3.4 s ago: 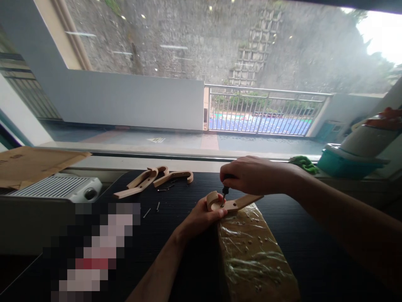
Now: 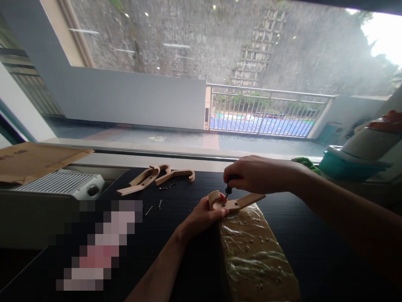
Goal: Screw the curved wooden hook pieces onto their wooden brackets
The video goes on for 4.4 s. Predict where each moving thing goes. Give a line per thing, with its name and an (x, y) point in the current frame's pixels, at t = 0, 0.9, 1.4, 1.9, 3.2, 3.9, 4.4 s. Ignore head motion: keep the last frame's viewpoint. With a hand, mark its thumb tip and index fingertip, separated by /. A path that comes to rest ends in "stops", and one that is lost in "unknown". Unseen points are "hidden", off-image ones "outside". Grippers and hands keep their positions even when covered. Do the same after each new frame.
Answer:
right hand: (234, 184)/(231, 189) (227, 182)/(229, 186) (231, 184)/(230, 189) (232, 185)/(229, 189) (229, 185)/(230, 186) (229, 185)/(229, 187) (227, 181)/(231, 184)

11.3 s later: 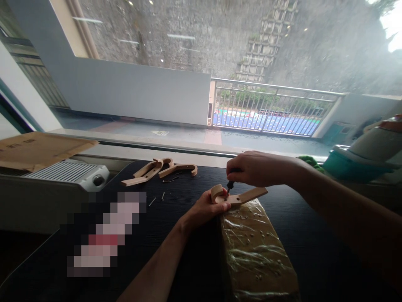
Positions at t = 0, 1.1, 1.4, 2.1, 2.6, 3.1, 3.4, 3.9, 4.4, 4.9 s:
right hand: (231, 178)/(232, 182) (235, 180)/(231, 184) (230, 177)/(233, 182) (229, 177)/(232, 183) (238, 181)/(233, 186) (236, 183)/(236, 186) (239, 183)/(234, 189) (236, 183)/(232, 185) (231, 178)/(233, 182) (237, 184)/(233, 190)

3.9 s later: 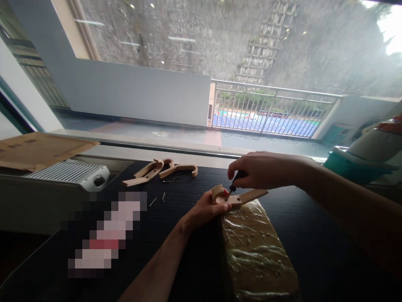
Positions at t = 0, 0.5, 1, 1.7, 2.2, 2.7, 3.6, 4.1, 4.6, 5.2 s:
right hand: (237, 183)/(233, 185) (232, 178)/(233, 183) (238, 184)/(234, 190) (236, 181)/(232, 185) (237, 183)/(235, 187) (235, 182)/(237, 186) (233, 180)/(232, 183) (230, 178)/(233, 181) (231, 179)/(233, 184) (239, 181)/(234, 186)

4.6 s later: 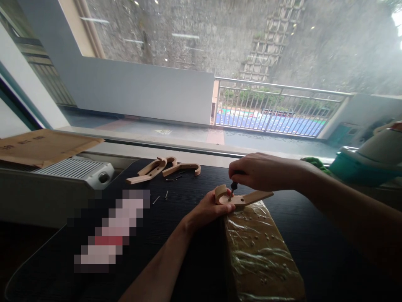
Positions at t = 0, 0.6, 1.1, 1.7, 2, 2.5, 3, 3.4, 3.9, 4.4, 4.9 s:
right hand: (236, 179)/(237, 185) (244, 182)/(239, 187) (239, 182)/(237, 185) (230, 176)/(235, 181) (236, 178)/(238, 185) (232, 174)/(236, 178) (228, 171)/(239, 180) (236, 177)/(237, 184) (236, 179)/(240, 184) (235, 177)/(238, 184) (241, 182)/(239, 188)

